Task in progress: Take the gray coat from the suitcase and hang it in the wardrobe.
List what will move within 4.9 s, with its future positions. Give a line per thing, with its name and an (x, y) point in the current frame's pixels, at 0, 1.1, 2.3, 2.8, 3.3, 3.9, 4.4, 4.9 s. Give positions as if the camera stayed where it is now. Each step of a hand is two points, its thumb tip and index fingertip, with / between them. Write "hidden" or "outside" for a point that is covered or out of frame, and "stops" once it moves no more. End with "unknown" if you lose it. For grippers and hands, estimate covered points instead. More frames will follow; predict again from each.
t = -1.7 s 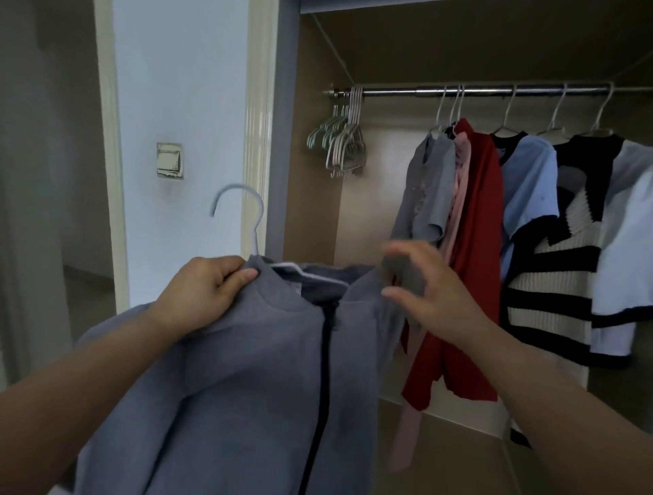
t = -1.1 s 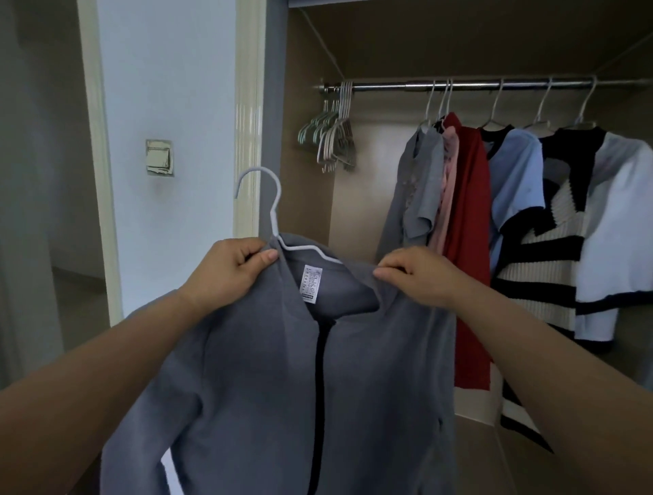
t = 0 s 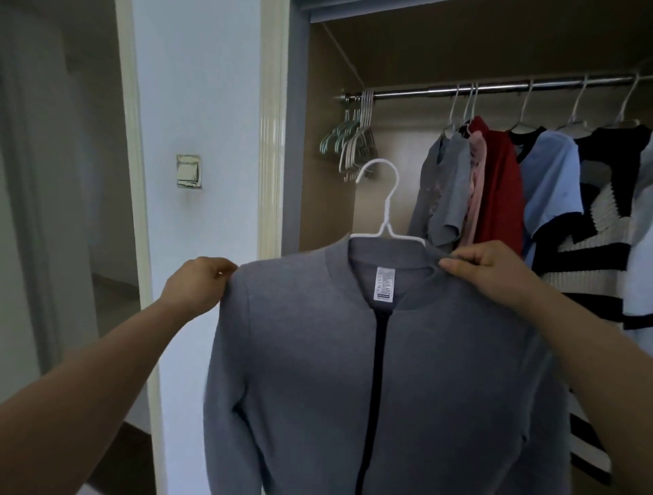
gray zip coat on a white hanger: (377, 367) (336, 367) (404, 244) (401, 220) (399, 206) (396, 237) stops
left hand: (227, 264)/(238, 271) (297, 244)/(293, 255) (398, 166)/(398, 136) (379, 159)/(381, 121) (364, 159)/(369, 141) (373, 163)/(377, 133) (304, 259)/(303, 227) (281, 334)/(268, 301)
right hand: (437, 264)/(439, 280) (443, 284)/(437, 284) (404, 166)/(396, 166) unknown

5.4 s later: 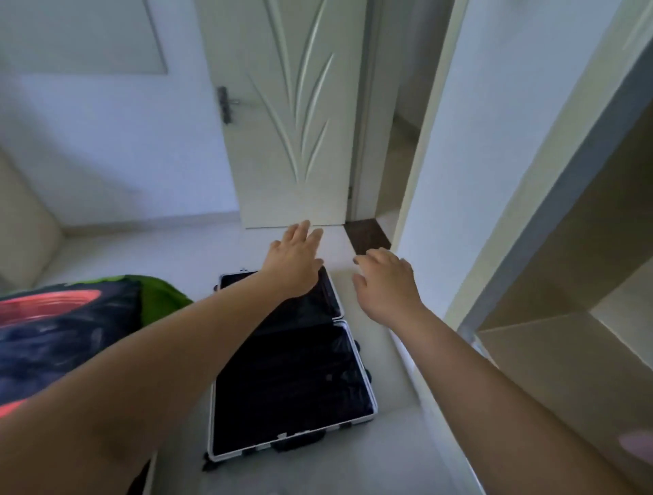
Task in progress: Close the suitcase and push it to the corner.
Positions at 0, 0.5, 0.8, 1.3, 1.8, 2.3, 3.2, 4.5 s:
silver ribbed hard-shell suitcase: (286, 357) (286, 357) (286, 357) (286, 357) (286, 357) (286, 357) (296, 319) (286, 297)
left hand: (320, 256)/(318, 224) (146, 280)/(146, 255) (145, 265)/(144, 246) (164, 255)/(162, 242) (213, 253)/(214, 247) (231, 286)/(230, 280) (218, 286)/(216, 282) (225, 255)/(224, 236)
right hand: (357, 270)/(354, 256) (218, 279)/(223, 270) (209, 273)/(214, 267) (223, 258)/(226, 255) (239, 262)/(243, 260) (245, 293)/(248, 291) (234, 269)/(238, 260) (234, 252)/(233, 236)

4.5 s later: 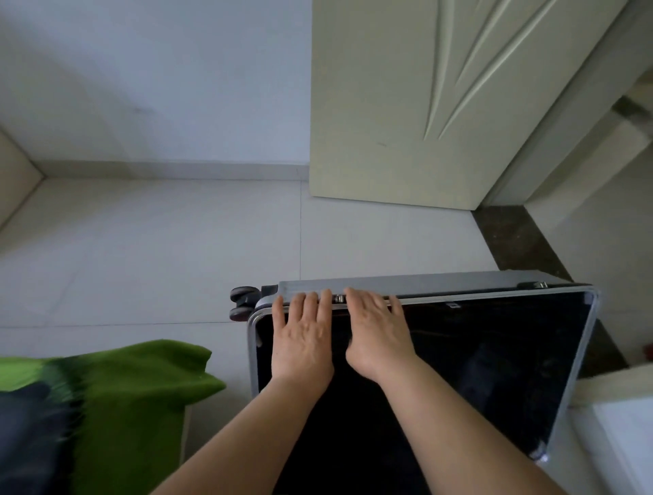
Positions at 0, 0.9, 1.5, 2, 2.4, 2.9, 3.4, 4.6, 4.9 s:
silver ribbed hard-shell suitcase: (418, 393) outside outside outside outside outside outside outside outside
left hand: (323, 337)/(323, 280) outside outside unknown
right hand: (351, 335)/(346, 280) outside outside outside outside outside outside outside outside

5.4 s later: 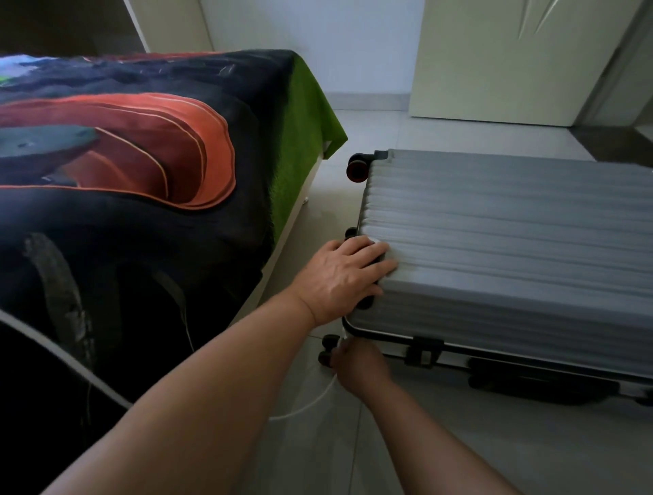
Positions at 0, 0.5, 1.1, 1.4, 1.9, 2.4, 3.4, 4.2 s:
silver ribbed hard-shell suitcase: (505, 260) (534, 268) (546, 267) (540, 263) stops
left hand: (378, 287)/(386, 263) (418, 290)/(417, 272) (591, 318)/(560, 302) (651, 338)/(627, 296) outside outside (558, 323)/(547, 290) (453, 308)/(452, 276)
right hand: (336, 350)/(339, 355) (333, 363)/(337, 363) (613, 325)/(597, 302) outside outside outside (556, 373)/(546, 382) (418, 381)/(448, 388)

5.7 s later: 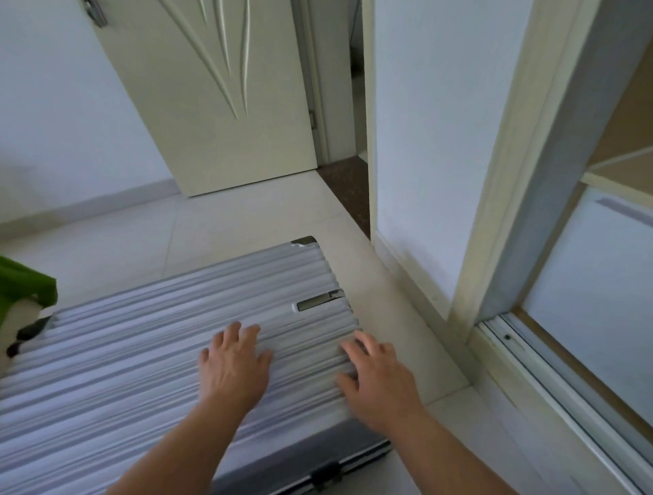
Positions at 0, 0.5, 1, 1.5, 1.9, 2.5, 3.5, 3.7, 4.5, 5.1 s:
silver ribbed hard-shell suitcase: (189, 378) (189, 378) (236, 355) (241, 350) (158, 325) (60, 198) (8, 209) outside (9, 203) (50, 196)
left hand: (270, 343)/(258, 321) (346, 291)/(334, 276) (342, 296)/(330, 274) (351, 298)/(331, 274) (277, 228)/(238, 194) outside outside outside outside outside
right hand: (338, 367)/(339, 340) (380, 334)/(379, 333) (357, 346)/(358, 355) (371, 334)/(371, 330) (329, 259)/(331, 261) (0, 40)/(15, 51) outside/(55, 96) (12, 99)/(71, 89) outside/(18, 70) outside/(40, 60)

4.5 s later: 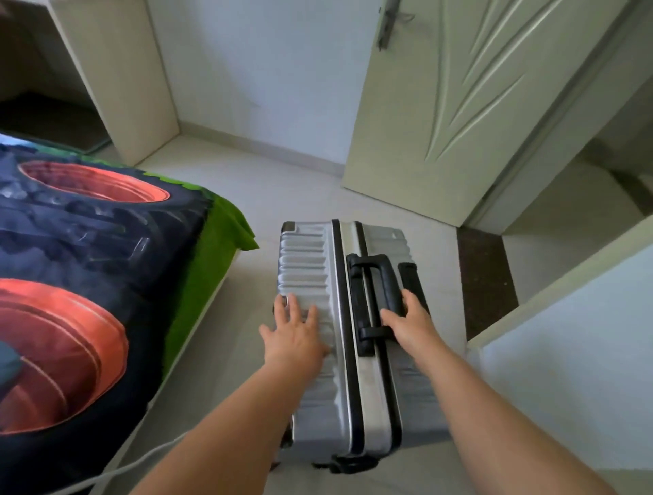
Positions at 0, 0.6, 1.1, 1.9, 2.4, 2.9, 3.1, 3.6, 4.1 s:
silver ribbed hard-shell suitcase: (352, 342) (357, 303) (350, 207) (283, 118) (241, 85) (205, 60) (196, 57) (189, 52) (188, 55)
left hand: (326, 341)/(313, 297) (345, 305)/(331, 273) (342, 206)/(327, 187) (281, 109)/(266, 101) (239, 71)/(225, 65) (204, 46)/(190, 42) (195, 41)/(181, 39) (190, 36)/(175, 34) (189, 36)/(174, 34)
right hand: (381, 309)/(397, 286) (377, 305)/(405, 273) (364, 204)/(379, 185) (295, 106)/(300, 95) (251, 70)/(253, 61) (214, 47)/(214, 38) (205, 42)/(204, 34) (198, 37)/(194, 29) (197, 36)/(192, 27)

